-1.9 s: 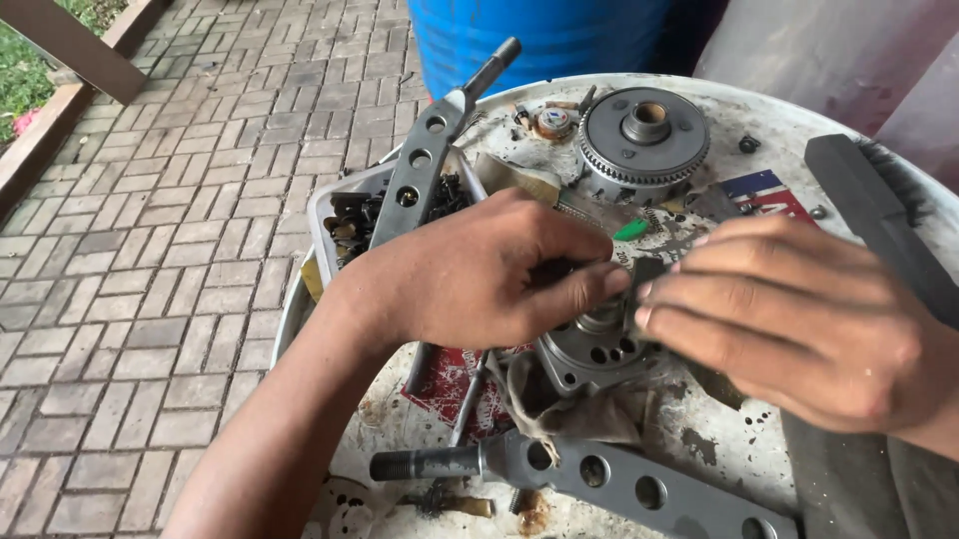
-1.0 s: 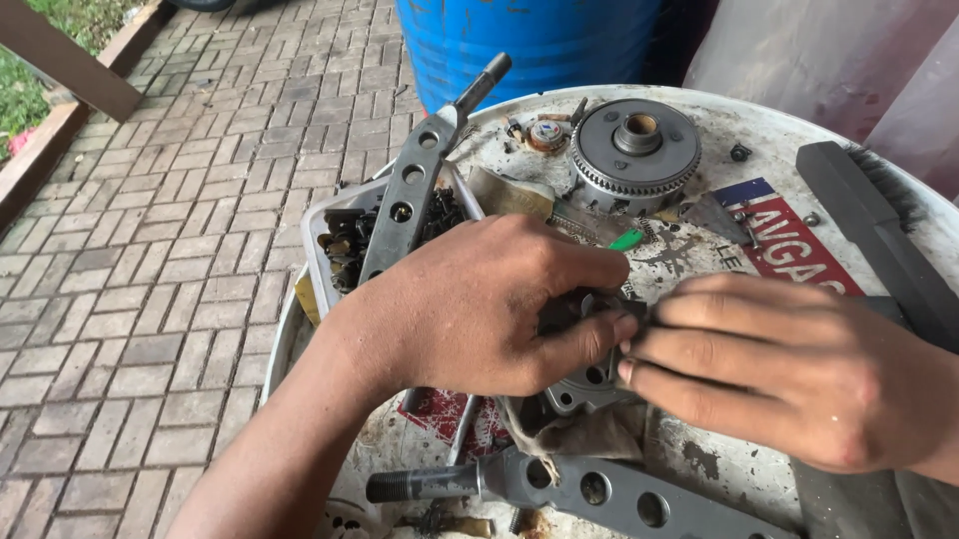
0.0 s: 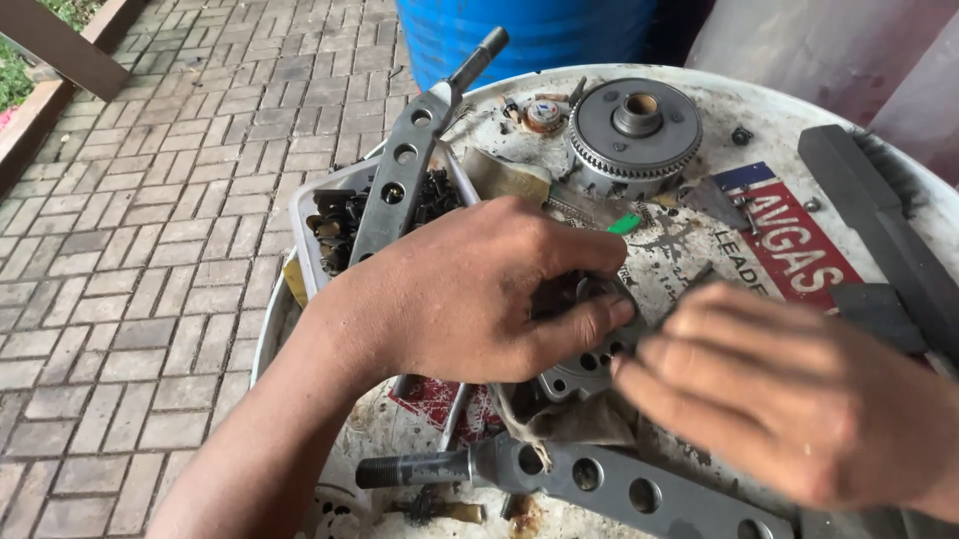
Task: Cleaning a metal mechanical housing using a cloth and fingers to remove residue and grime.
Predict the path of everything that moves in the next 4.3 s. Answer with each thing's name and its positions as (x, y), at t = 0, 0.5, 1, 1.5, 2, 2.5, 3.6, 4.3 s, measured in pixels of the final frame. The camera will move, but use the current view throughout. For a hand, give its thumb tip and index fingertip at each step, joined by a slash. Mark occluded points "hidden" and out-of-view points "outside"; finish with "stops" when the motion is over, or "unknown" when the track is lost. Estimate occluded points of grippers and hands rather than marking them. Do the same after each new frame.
metal housing with central shaft: (587, 353) (591, 356) (579, 351) (565, 360) (564, 364) (573, 351) (573, 352) (591, 318)
dark abrasive cloth piece: (689, 293) (645, 330) (653, 302) (649, 311) (651, 306) (634, 325) (604, 320) (691, 353)
left hand: (627, 314)/(561, 318) (625, 320)/(572, 332) (617, 316)/(560, 324) (612, 328)/(582, 348) (613, 318)/(573, 340) (613, 343)/(554, 310) (618, 278)/(589, 279) (630, 259)/(579, 275)
right hand: (650, 390)/(625, 373) (641, 366)/(622, 360) (650, 350)/(634, 338) (630, 373)/(612, 351) (619, 373)/(609, 351) (640, 342)/(633, 321) (646, 373)/(598, 345) (658, 249)/(642, 265)

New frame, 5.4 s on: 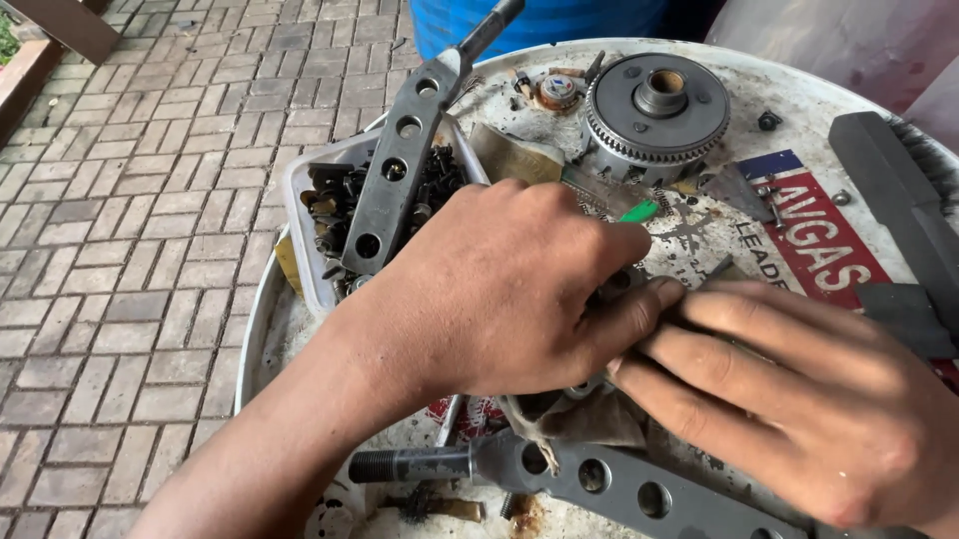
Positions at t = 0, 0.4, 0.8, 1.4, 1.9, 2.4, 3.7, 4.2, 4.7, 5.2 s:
metal housing with central shaft: (607, 322) (608, 320) (607, 344) (611, 343) (612, 344) (613, 345) (615, 339) (630, 356) (620, 326) (614, 328)
dark abrasive cloth piece: (712, 277) (722, 382) (671, 295) (715, 383) (656, 279) (659, 279) (706, 293) (674, 285) (665, 290) (673, 306)
left hand: (664, 295)/(577, 292) (636, 400)/(557, 312) (565, 440)/(650, 286) (587, 447)/(628, 289) (611, 458)/(604, 291) (615, 464)/(604, 296) (620, 449)/(604, 288) (639, 454)/(602, 282) (660, 404)/(586, 274) (629, 478)/(607, 259)
right hand: (670, 409)/(630, 367) (701, 328)/(658, 309) (691, 362)/(648, 333) (693, 333)/(651, 313) (675, 344)/(650, 318) (689, 352)/(662, 331) (672, 465)/(626, 392) (715, 366)/(653, 334) (690, 354)/(660, 339) (704, 405)/(659, 366)

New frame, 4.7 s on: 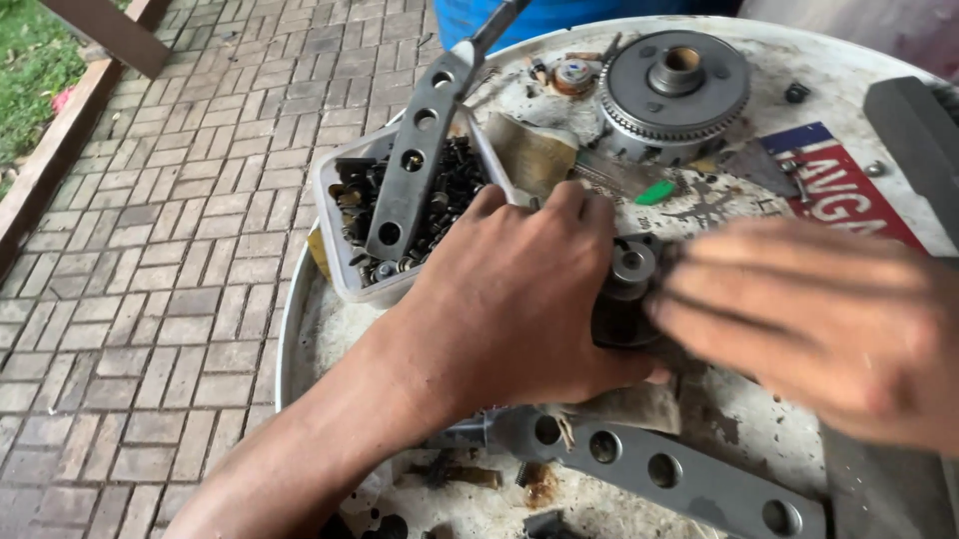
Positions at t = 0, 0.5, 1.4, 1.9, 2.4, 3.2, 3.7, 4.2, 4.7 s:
dark abrasive cloth piece: (670, 262) (674, 276) (669, 261) (681, 265) (738, 250) (718, 252) (727, 240) (678, 269) (688, 249)
left hand: (668, 375)/(594, 250) (635, 444)/(616, 236) (640, 425)/(640, 188) (660, 417)/(611, 243) (656, 407)/(603, 257) (669, 415)/(616, 223) (670, 417)/(609, 230) (660, 411)/(611, 237) (683, 419)/(609, 231)
right hand: (696, 324)/(664, 310) (704, 371)/(660, 335) (708, 328)/(667, 305) (681, 374)/(652, 341) (665, 399)/(648, 348) (666, 388)/(655, 342) (676, 390)/(656, 333) (686, 353)/(668, 321) (705, 308)/(681, 297)

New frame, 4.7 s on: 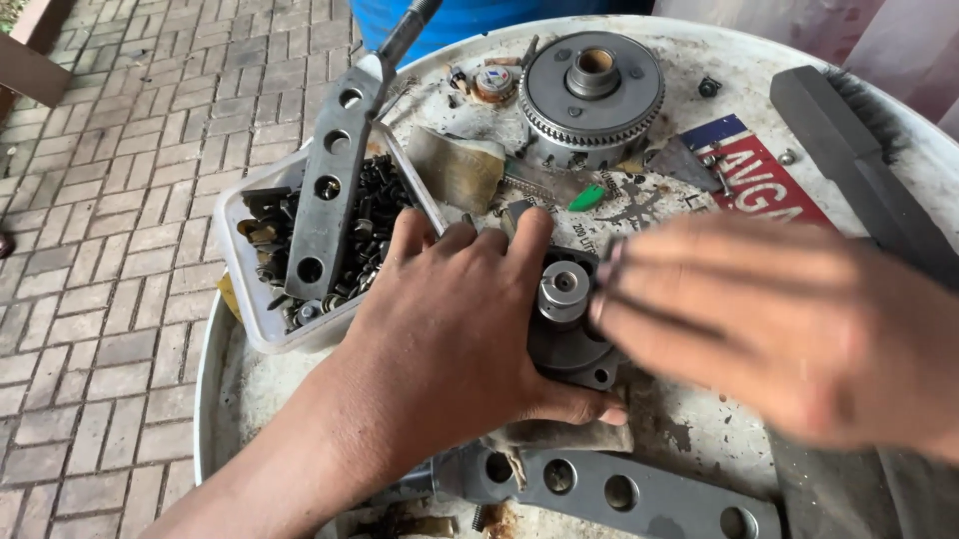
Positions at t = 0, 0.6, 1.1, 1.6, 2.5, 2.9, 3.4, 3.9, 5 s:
metal housing with central shaft: (566, 325) (582, 317) stops
dark abrasive cloth piece: (611, 266) (615, 275) (619, 272) (675, 359) (620, 280) (643, 261) (617, 285) (616, 284) (620, 270)
left hand: (628, 436)/(538, 247) (651, 394)/(534, 270) (654, 400)/(530, 269) (656, 400)/(533, 268) (648, 391)/(535, 269) (657, 395)/(532, 270) stops
right hand: (634, 326)/(608, 319) (625, 345)/(607, 307) (652, 358)/(612, 310) (634, 314)/(615, 291) (617, 343)/(606, 305) (636, 337)/(610, 299) (625, 304)/(610, 284) (619, 315)/(607, 293) (625, 346)/(607, 299)

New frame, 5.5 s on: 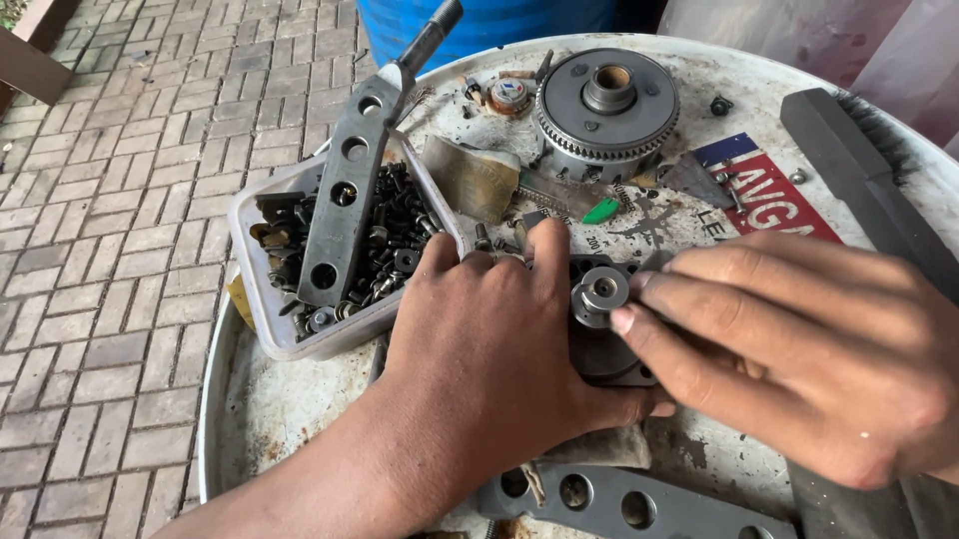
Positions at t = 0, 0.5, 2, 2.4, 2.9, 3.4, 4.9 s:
dark abrasive cloth piece: (649, 275) (629, 293) (645, 299) (692, 372) (682, 373) (640, 289) (704, 358)
left hand: (671, 405)/(548, 283) (638, 391)/(547, 280) (664, 418)/(545, 283) (673, 415)/(547, 282) (669, 410)/(547, 282) (663, 413)/(550, 288) (574, 400)/(529, 321)
right hand: (644, 344)/(636, 316) (639, 387)/(619, 347) (651, 401)/(638, 373) (659, 332)/(650, 303) (660, 351)/(647, 322) (654, 373)/(640, 343) (680, 273)/(663, 277)

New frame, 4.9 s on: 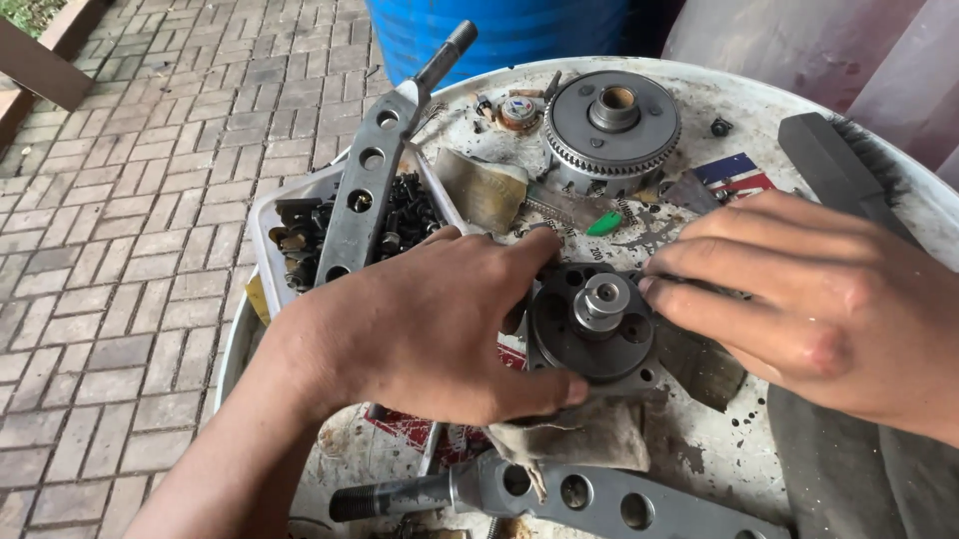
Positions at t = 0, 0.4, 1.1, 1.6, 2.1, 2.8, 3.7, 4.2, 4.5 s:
dark abrasive cloth piece: (698, 364) (698, 371) (701, 370) (714, 374) (688, 351) (650, 287) (706, 378) (648, 287) (703, 376)
left hand: (575, 402)/(533, 327) (548, 309)/(526, 324) (567, 356)/(523, 322) (588, 437)/(540, 306) (586, 436)/(537, 310) (586, 443)/(536, 304) (589, 443)/(535, 302) (584, 437)/(534, 302) (586, 438)/(543, 289)
right hand: (676, 283)/(660, 287) (678, 294)/(659, 300) (678, 288)/(669, 301) (681, 292)/(669, 292) (665, 363)/(640, 347) (659, 369)/(634, 362) (678, 322)/(644, 312) (671, 376)/(634, 351) (672, 322)/(641, 309)

